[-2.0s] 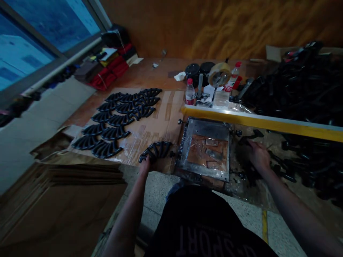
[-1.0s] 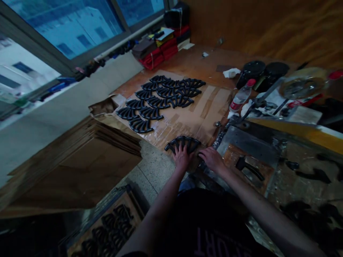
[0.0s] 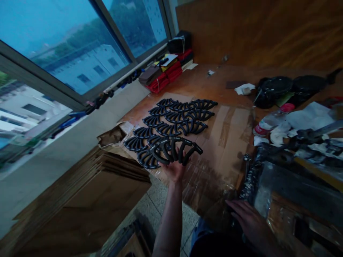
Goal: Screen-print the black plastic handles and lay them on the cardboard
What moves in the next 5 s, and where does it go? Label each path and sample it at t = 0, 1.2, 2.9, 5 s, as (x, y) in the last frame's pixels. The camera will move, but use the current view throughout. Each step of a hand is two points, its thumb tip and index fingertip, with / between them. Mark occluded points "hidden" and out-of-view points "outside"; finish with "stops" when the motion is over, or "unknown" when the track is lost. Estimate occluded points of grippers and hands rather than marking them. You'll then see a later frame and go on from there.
fan-shaped bunch of black plastic handles: (175, 151) (173, 142) hidden hidden
left hand: (158, 162)/(174, 148) (158, 152)/(173, 140) outside unknown

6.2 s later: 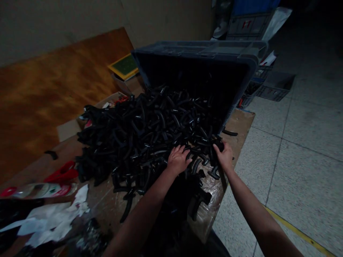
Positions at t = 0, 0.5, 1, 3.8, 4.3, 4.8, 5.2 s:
loose clump of black plastic handles: (201, 153) (193, 150) (170, 169) (193, 176) outside hidden hidden
left hand: (191, 160)/(190, 151) (184, 157)/(185, 153) (170, 174)/(173, 166) unknown
right hand: (218, 146)/(221, 141) (209, 146)/(212, 139) (180, 160)/(181, 154) (198, 167)/(198, 154) (174, 179)/(168, 172) (126, 221)/(135, 204) outside

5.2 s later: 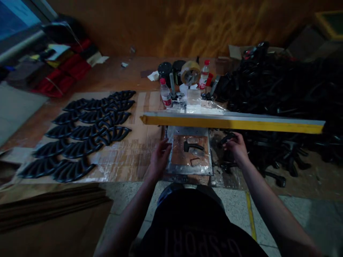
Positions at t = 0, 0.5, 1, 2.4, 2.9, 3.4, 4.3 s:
aluminium printing screen with yellow edge: (228, 121) (205, 141) (196, 147) (222, 127) (220, 120) (220, 120) (201, 147)
small ink-covered squeegee: (193, 98) (193, 98) (191, 128) (192, 100) stops
black plastic handle: (193, 147) (193, 147) (193, 147) (193, 147) (176, 152) (147, 150) (145, 153)
left hand: (171, 147)/(169, 140) (163, 131)/(171, 132) (174, 152)/(170, 144) (158, 116)/(167, 113) unknown

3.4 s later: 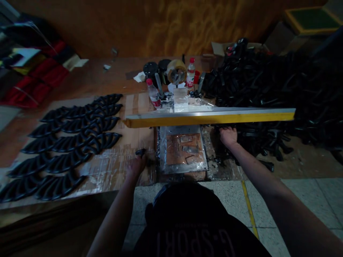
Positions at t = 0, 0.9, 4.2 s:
aluminium printing screen with yellow edge: (209, 116) (194, 144) (197, 140)
black plastic handle: (225, 131) hidden (133, 161)
left hand: (146, 156)/(142, 160) (162, 145)/(162, 138) (152, 135)/(162, 134)
right hand: (223, 133)/(221, 132) (211, 128)/(207, 124) (201, 135)/(202, 135)

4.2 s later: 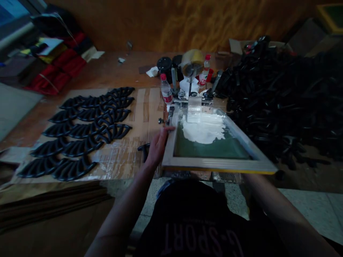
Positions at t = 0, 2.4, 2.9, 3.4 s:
aluminium printing screen with yellow edge: (209, 139) (234, 113) (234, 113) (204, 142)
black plastic handle: hidden (222, 144) (196, 143) hidden
right hand: (212, 134)/(213, 135) (226, 149)/(221, 149) (201, 144)/(194, 140) (225, 127)/(220, 127)

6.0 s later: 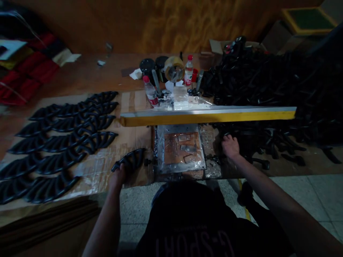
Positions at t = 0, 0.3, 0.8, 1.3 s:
aluminium printing screen with yellow edge: (206, 114) (206, 114) (217, 109) (190, 143)
black plastic handle: (120, 166) (122, 164) (109, 171) (109, 171)
black plastic handle: (226, 137) (224, 136) (187, 142) hidden
left hand: (127, 164)/(125, 167) (126, 162)/(126, 174) (138, 122)/(146, 126) (160, 147)/(160, 140)
right hand: (225, 144)/(223, 147) (223, 146)/(222, 147) (191, 143)/(186, 138) unknown

